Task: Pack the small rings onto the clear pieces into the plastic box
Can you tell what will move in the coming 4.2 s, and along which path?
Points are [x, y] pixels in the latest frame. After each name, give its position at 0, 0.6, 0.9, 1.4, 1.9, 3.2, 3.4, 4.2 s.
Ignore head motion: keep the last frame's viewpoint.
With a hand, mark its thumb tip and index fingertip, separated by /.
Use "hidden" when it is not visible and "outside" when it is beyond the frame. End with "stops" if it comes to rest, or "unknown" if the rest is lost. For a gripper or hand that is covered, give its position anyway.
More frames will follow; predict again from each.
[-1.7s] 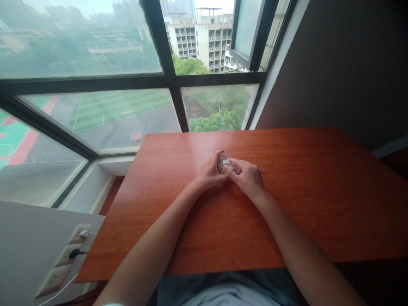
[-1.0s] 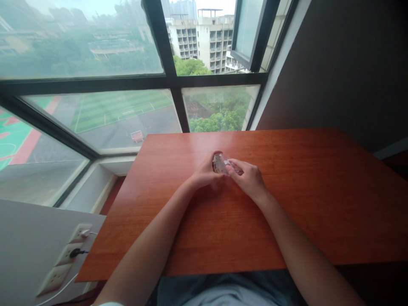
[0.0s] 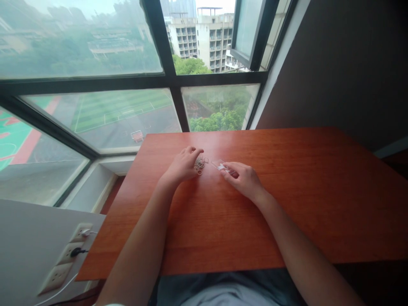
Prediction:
clear plastic compartment box: [197, 159] [191, 148] [217, 162] [217, 159] [207, 153] stops
clear plastic lid with white label: [221, 167] [227, 165] [233, 162] [234, 161] [234, 163] [212, 169] stops
left hand: [194, 168]/[204, 153] [196, 159]/[194, 137] [223, 171]/[218, 149] [212, 164]/[212, 152] [198, 162]/[198, 163] [243, 191]/[239, 194] stops
right hand: [223, 173]/[222, 166] [227, 168]/[226, 163] [232, 161]/[232, 159] [236, 159]/[235, 163] [239, 163]/[241, 152] [238, 168]/[235, 169] stops

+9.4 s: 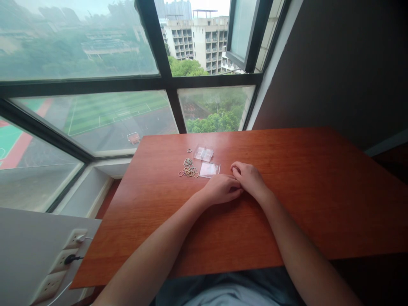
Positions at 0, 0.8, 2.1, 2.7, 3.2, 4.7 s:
clear plastic compartment box: [204, 154] [204, 154] [204, 154] [204, 154] [204, 154] [209, 166]
clear plastic lid with white label: [210, 170] [210, 170] [214, 168] [226, 165] stops
bunch of small colored rings: [189, 169] [189, 169] [190, 171] [207, 187] stops
left hand: [240, 192]/[236, 195] [240, 192]/[236, 195] [188, 168]/[190, 166] [207, 180]/[210, 181] [199, 182]/[201, 179] [201, 169]/[201, 166]
right hand: [234, 169]/[231, 170] [234, 169]/[231, 170] [224, 177]/[222, 176] [233, 172]/[233, 173] stops

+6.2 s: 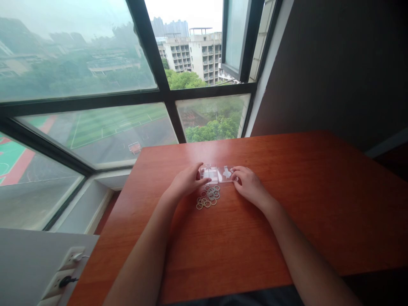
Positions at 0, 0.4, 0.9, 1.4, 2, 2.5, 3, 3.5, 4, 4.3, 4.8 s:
small ring: hidden hidden hidden hidden hidden hidden hidden [203, 204] [206, 189] [206, 189] [207, 183]
left hand: [209, 180]/[204, 165] [208, 182]/[204, 165] [208, 182]/[204, 165] [209, 183]/[204, 166] [209, 184]/[205, 167] [209, 184]/[205, 167] [203, 189]/[196, 174] [205, 204]/[206, 204] [206, 192]/[207, 192] [205, 193]/[205, 195] [207, 185]/[206, 188]
right hand: [237, 180]/[233, 182] [239, 179]/[235, 180] [235, 179]/[233, 181] [237, 177]/[233, 173] [237, 179]/[234, 181] [235, 180]/[233, 182] [234, 180]/[233, 181] [236, 176]/[233, 172] [224, 194]/[221, 193] [222, 194]/[221, 196] [229, 192]/[224, 192]

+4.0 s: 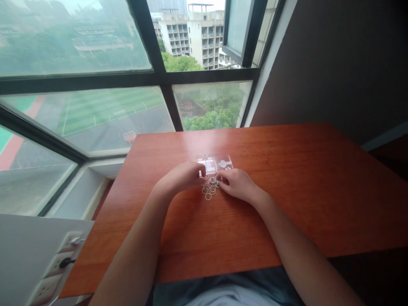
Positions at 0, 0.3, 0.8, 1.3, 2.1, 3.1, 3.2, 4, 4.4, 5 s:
small ring: hidden hidden hidden [219, 179] [220, 166] [195, 152] [197, 154] hidden hidden hidden
small ring: hidden hidden hidden hidden hidden hidden hidden hidden [217, 180] [219, 165]
left hand: [203, 181]/[203, 180] [202, 182]/[201, 183] [203, 173]/[203, 177] [202, 169]/[203, 173] [216, 169]/[222, 166] [190, 154]/[192, 154] [193, 154]/[194, 155] [194, 156]/[197, 155] [194, 156]/[197, 155] [205, 160]/[207, 160]
right hand: [220, 183]/[217, 182] [218, 183]/[218, 185] [225, 181]/[220, 181] [222, 182]/[219, 184] [222, 167]/[220, 167] [223, 167]/[223, 168] [224, 167]/[223, 167] [222, 181]/[218, 180] [222, 180]/[220, 182] [223, 168]/[222, 168]

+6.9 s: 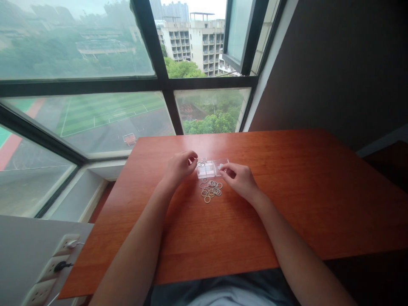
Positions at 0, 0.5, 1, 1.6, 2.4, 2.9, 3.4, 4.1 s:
small ring: hidden hidden [213, 184] [216, 173] [220, 167] [217, 168] [198, 157] [200, 164]
left hand: [196, 161]/[197, 160] [196, 161]/[198, 161] [196, 161]/[198, 162] [197, 163]/[199, 163] [218, 171]/[220, 173] [215, 169]/[216, 170] [195, 157]/[195, 158] [195, 158]/[196, 158]
right hand: [223, 173]/[221, 173] [218, 186]/[216, 186] [217, 186]/[215, 186] [220, 174]/[219, 174] [222, 171]/[221, 171] [222, 173]/[221, 173] [222, 173]/[222, 174] [220, 181]/[218, 182]

